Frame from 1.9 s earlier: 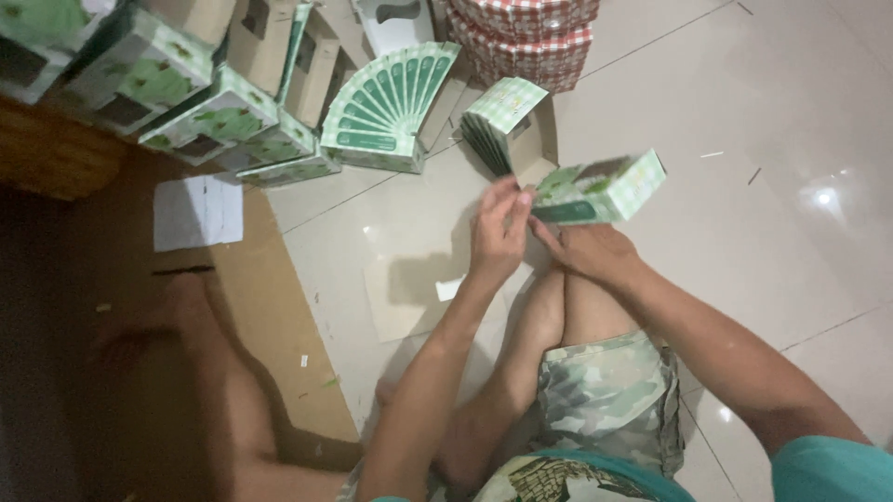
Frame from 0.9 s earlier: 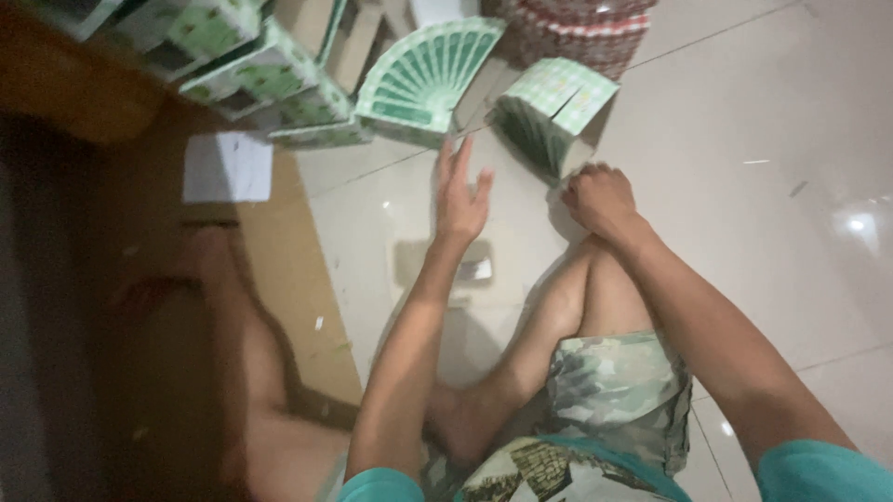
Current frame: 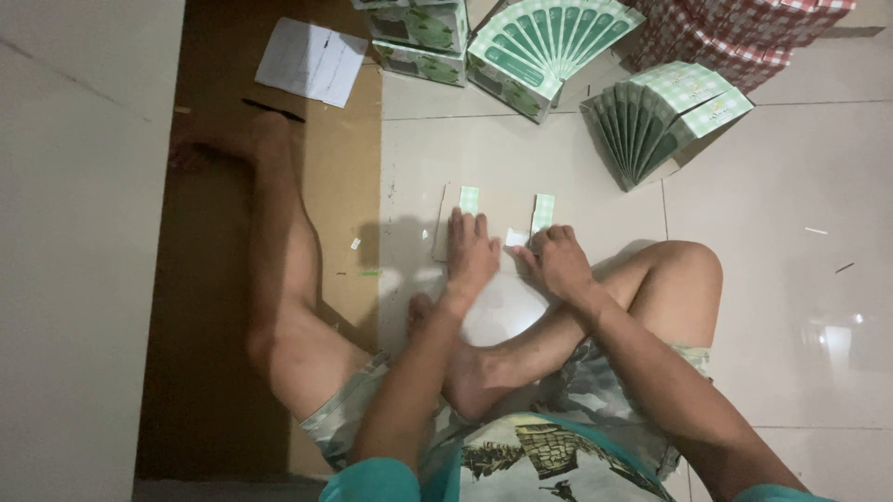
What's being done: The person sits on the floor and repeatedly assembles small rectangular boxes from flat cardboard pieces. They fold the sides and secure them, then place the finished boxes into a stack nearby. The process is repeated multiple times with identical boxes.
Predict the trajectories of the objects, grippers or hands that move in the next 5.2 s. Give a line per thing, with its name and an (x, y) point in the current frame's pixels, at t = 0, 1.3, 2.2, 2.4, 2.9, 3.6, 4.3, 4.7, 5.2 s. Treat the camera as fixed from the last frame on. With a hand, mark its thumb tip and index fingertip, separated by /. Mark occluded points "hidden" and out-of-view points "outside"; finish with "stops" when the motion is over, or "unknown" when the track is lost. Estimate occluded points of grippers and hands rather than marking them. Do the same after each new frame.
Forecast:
green gingham cardboard box: (502, 230) (501, 244) (488, 234) (484, 180) (483, 214) (442, 191) (443, 221) (473, 231) (471, 226)
left hand: (498, 240)/(480, 217) (476, 265)/(479, 260) (488, 264)/(464, 215) (470, 237)/(477, 230) (452, 240)/(448, 236) (496, 249)/(485, 240) (508, 247)/(510, 245) (493, 236)/(492, 233) (493, 237)/(491, 235)
right hand: (517, 248)/(534, 242) (531, 264)/(530, 253) (538, 245)/(542, 246) (519, 228)/(518, 225) (486, 254)/(495, 236) (497, 241)/(498, 245) (513, 221)/(515, 191) (507, 228)/(508, 230) (507, 229)/(505, 239)

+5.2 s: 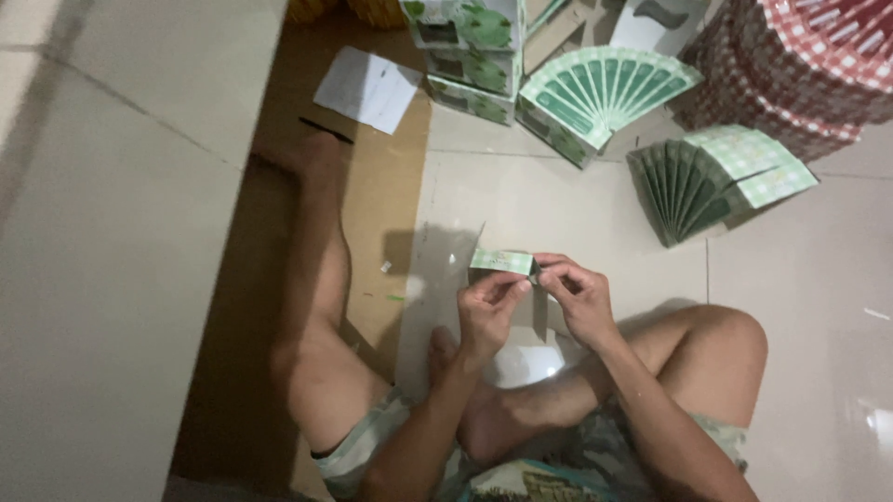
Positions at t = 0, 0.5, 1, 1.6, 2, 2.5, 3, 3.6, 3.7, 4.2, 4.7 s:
green gingham cardboard box: (505, 272) (508, 278) (510, 299) (497, 250) (497, 246) (531, 243) (514, 222) (479, 258) (479, 253) (506, 296) (503, 286)
left hand: (525, 283)/(523, 280) (535, 284)/(531, 282) (478, 266)/(484, 258) (504, 298)/(500, 261) (482, 262)/(504, 263) (484, 279)/(485, 268) (536, 290)/(535, 280) (532, 296)/(521, 283) (517, 284)/(512, 276) (524, 283)/(526, 279) (527, 292)/(524, 288)
right hand: (540, 275)/(536, 284) (537, 286)/(543, 286) (548, 285)/(539, 262) (551, 273)/(542, 271) (511, 301)/(520, 316) (539, 286)/(551, 269) (543, 273)/(549, 276) (531, 283)/(525, 285) (516, 302)/(524, 278) (538, 285)/(552, 258) (531, 292)/(532, 286)

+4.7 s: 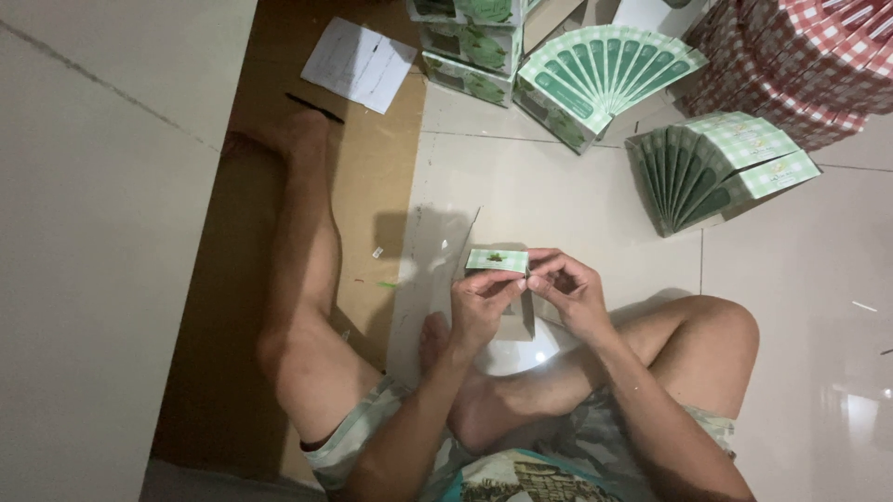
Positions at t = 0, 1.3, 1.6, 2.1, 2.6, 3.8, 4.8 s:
green gingham cardboard box: (500, 276) (800, 256) (783, 205) (775, 198) (771, 206) stops
green gingham cardboard box: hidden (555, 261) (555, 261) (555, 261) (543, 274) (513, 280) (517, 285)
left hand: (523, 282)/(520, 278) (760, 186)/(746, 134) (763, 167)/(762, 137) (756, 162)/(757, 133) (505, 261)/(464, 228) (486, 253)/(491, 259) (493, 297)/(513, 266)
right hand: (527, 282)/(528, 276) (702, 265)/(709, 249) (693, 230)/(707, 224) (682, 229)/(696, 199) (605, 290)/(616, 300) (533, 256)/(540, 260) (551, 312)/(540, 260)

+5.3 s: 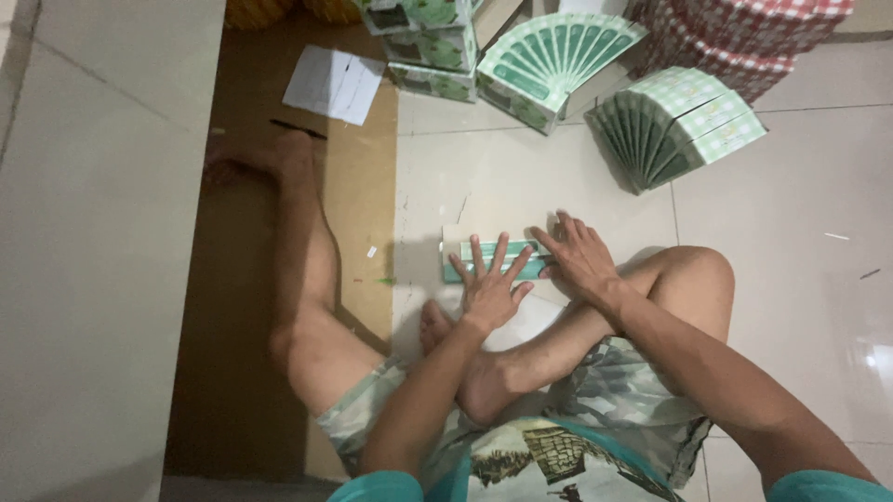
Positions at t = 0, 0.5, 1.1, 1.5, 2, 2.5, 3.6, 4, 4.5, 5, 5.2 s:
green gingham cardboard box: (495, 258) (506, 253) (473, 172) (476, 188) (453, 192) (456, 198) (470, 258) (471, 240) (513, 265) (450, 229) (441, 228)
left hand: (534, 284)/(530, 251) (520, 281)/(514, 277) (477, 242)/(468, 227) (465, 239)/(439, 218) (498, 246)/(493, 243) (487, 238)/(486, 228) (497, 267)/(495, 264) (487, 263)/(489, 255) (510, 295)/(471, 218) (484, 257)/(477, 241) (427, 255)/(472, 232)
right hand: (545, 271)/(537, 229) (562, 249)/(561, 245) (506, 228)/(499, 238) (507, 246)/(514, 237) (508, 237)/(506, 242) (491, 261)/(497, 232) (506, 271)/(509, 263) (492, 275)/(488, 261) (538, 264)/(552, 260) (517, 284)/(506, 294) (484, 302)/(488, 311)

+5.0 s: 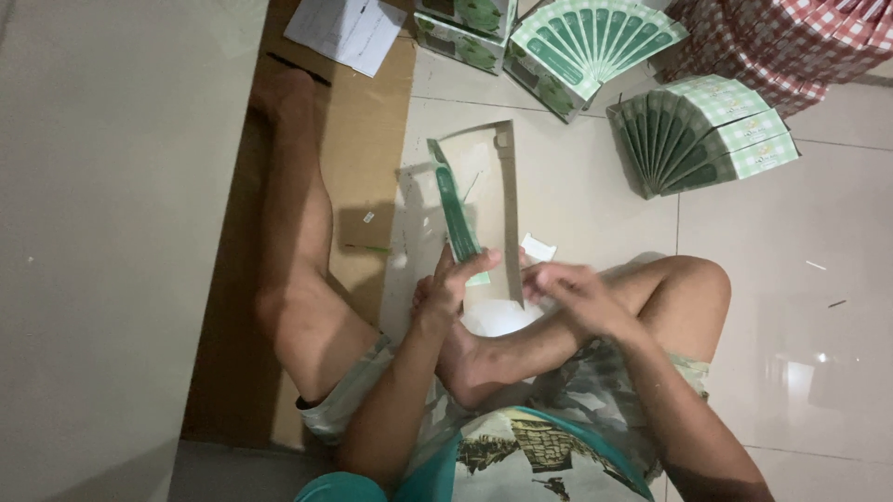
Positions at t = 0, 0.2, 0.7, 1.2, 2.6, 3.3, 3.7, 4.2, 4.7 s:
green gingham cardboard box: (477, 212) (472, 210) (544, 168) (529, 227) (480, 229) (502, 253) (546, 253) (674, 269) (764, 196)
left hand: (512, 248)/(498, 229) (460, 238)/(507, 219) (492, 243)/(487, 216) (479, 238)/(475, 235) (537, 274)/(543, 274) (527, 266)/(524, 262) (506, 249)/(520, 251) (612, 252)/(618, 242) (776, 146)/(750, 97)
right hand: (538, 279)/(522, 288) (500, 294)/(501, 303) (522, 250)/(531, 270) (523, 274)/(536, 234) (546, 250)/(557, 215) (531, 269)/(539, 259) (550, 265)/(536, 233) (592, 275)/(599, 266) (713, 198)/(710, 207)

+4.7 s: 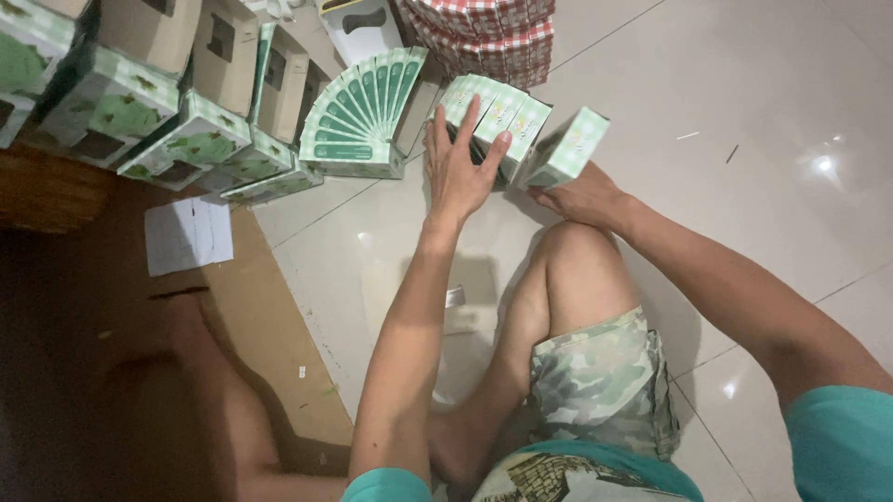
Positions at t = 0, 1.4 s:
fan-shaped stack of nested green boxes: (488, 125) (334, 179)
left hand: (513, 132)/(476, 98) (336, 256)/(334, 275)
right hand: (525, 182)/(533, 186) (370, 244)/(370, 208)

